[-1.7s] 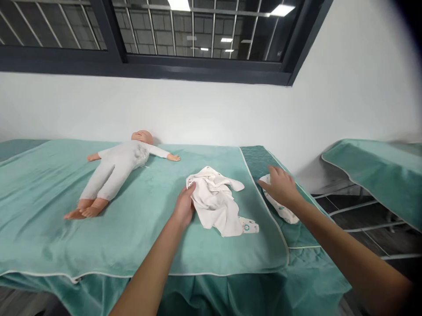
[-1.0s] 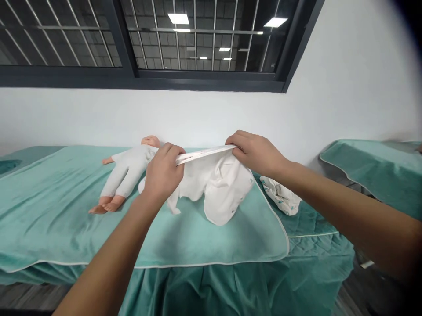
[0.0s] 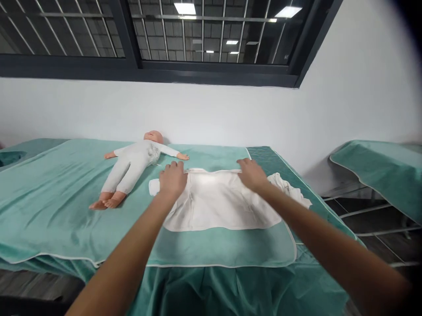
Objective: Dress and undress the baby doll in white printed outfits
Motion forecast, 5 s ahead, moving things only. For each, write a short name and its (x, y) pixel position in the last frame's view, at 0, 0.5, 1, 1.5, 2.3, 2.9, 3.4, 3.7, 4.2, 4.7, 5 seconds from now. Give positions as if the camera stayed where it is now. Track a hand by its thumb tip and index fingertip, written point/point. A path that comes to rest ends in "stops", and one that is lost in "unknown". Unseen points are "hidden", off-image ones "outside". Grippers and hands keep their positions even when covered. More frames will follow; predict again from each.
white printed baby shirt: (220, 200) (217, 201) (218, 198) (217, 186) stops
left hand: (186, 172)/(183, 166) (200, 184)/(196, 178) (205, 181)/(199, 174) (204, 170)/(199, 165) (206, 166)/(200, 163) (207, 166)/(200, 163) (207, 167)/(201, 168) (208, 167)/(202, 167) (208, 168)/(202, 168) (213, 168)/(211, 166) (212, 169)/(211, 166)
right hand: (241, 173)/(236, 164) (228, 183)/(228, 178) (230, 182)/(233, 170) (224, 172)/(230, 163) (222, 169)/(229, 160) (222, 169)/(230, 160) (221, 170)/(229, 163) (221, 170)/(228, 163) (223, 169)/(223, 166) (221, 171)/(218, 167) (221, 171)/(218, 167)

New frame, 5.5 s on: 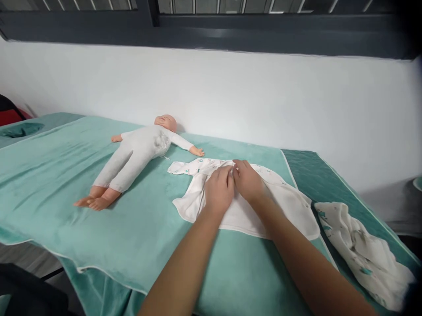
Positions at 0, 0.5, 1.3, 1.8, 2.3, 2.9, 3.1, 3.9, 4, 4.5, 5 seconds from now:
white printed baby shirt: (237, 199) (240, 200) (248, 198) (249, 199) (247, 202) stops
left hand: (228, 175)/(233, 168) (188, 205)/(181, 200) (195, 220)/(203, 207) (202, 223)/(215, 211) (215, 228)/(224, 222) (222, 226)/(224, 221) (222, 229)/(228, 224) (221, 225)/(226, 219) (221, 225)/(226, 219) (222, 225)/(226, 220) (227, 221)/(231, 217)
right hand: (236, 168)/(232, 161) (211, 172)/(213, 167) (216, 170)/(210, 168) (220, 169)/(217, 165) (235, 168)/(231, 167) (232, 173)/(231, 169) (234, 172)/(231, 167) (231, 171)/(225, 166) (231, 171)/(225, 166) (234, 170)/(231, 164) (231, 169)/(235, 166)

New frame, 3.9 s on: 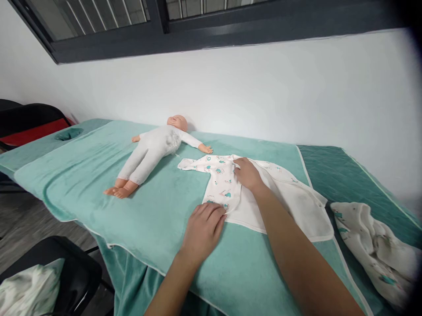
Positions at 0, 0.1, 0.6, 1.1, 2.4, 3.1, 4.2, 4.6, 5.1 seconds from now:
white printed baby shirt: (250, 198) (250, 198) (249, 198) (251, 198) (246, 199) (245, 196) stops
left hand: (223, 217)/(228, 212) (223, 217)/(228, 212) (224, 218)/(228, 213) (229, 214)/(233, 211) (195, 202)/(191, 193) (180, 167)/(176, 165) (186, 163)/(190, 158) (190, 163)/(193, 160) (190, 162)/(192, 160)
right hand: (238, 167)/(232, 162) (238, 168)/(232, 163) (241, 166)/(238, 161) (237, 165)/(243, 162) (222, 172)/(218, 158) (216, 176)/(214, 167) (215, 175)/(213, 168) (213, 178)/(212, 167) (254, 170)/(256, 165)

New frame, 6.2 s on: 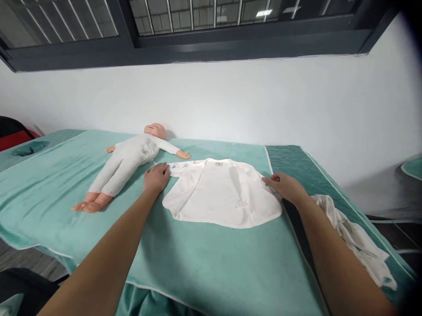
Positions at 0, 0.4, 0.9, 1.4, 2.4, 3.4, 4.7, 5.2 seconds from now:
left hand: (168, 170)/(170, 166) (168, 169)/(170, 166) (168, 169)/(170, 166) (168, 170)/(170, 166) (168, 169)/(169, 166) (229, 201)/(231, 193) (266, 223)/(278, 216) (270, 227)/(273, 215)
right hand: (265, 179)/(274, 183) (278, 170)/(284, 171) (282, 175)/(288, 171) (256, 175)/(258, 175) (249, 179)/(245, 176) (244, 192)/(241, 179) (254, 167)/(253, 169) (256, 169)/(251, 164)

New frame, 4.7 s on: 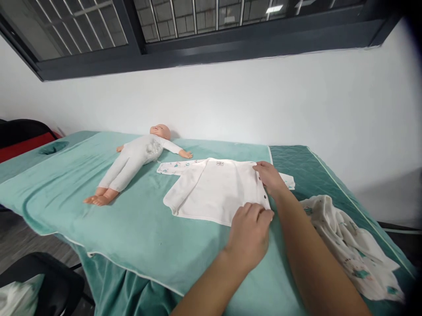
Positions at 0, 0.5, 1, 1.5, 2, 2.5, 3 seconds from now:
left hand: (261, 223)/(273, 216) (265, 227)/(269, 215) (258, 230)/(269, 228) (270, 236)/(277, 231) (273, 237)/(276, 232) (274, 237)/(276, 231) (276, 241)/(280, 238)
right hand: (253, 167)/(252, 168) (255, 169)/(251, 164) (255, 168)/(249, 166) (255, 170)/(249, 166) (233, 181)/(231, 169) (229, 179)/(231, 166) (231, 174)/(230, 167)

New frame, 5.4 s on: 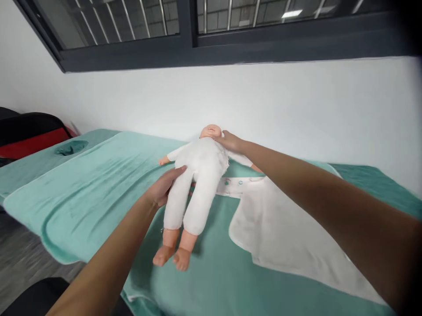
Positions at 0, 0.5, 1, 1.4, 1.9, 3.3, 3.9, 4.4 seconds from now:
white printed baby shirt: (297, 230) (297, 230) (297, 230) (297, 230) (278, 222) (281, 225) (278, 219) (278, 228)
baby doll with white cloth body: (200, 165) (308, 204) (307, 206) (314, 212) (321, 212) (330, 220) (327, 215) (329, 210)
left hand: (187, 166)/(195, 176) (319, 218)/(298, 201) unknown
right hand: (210, 137)/(214, 136) (302, 156)/(307, 148) (313, 153)/(312, 147) (253, 185)/(252, 175) (269, 177)/(268, 169) (270, 185)/(272, 182) (375, 187)/(359, 185) (385, 191)/(355, 187)

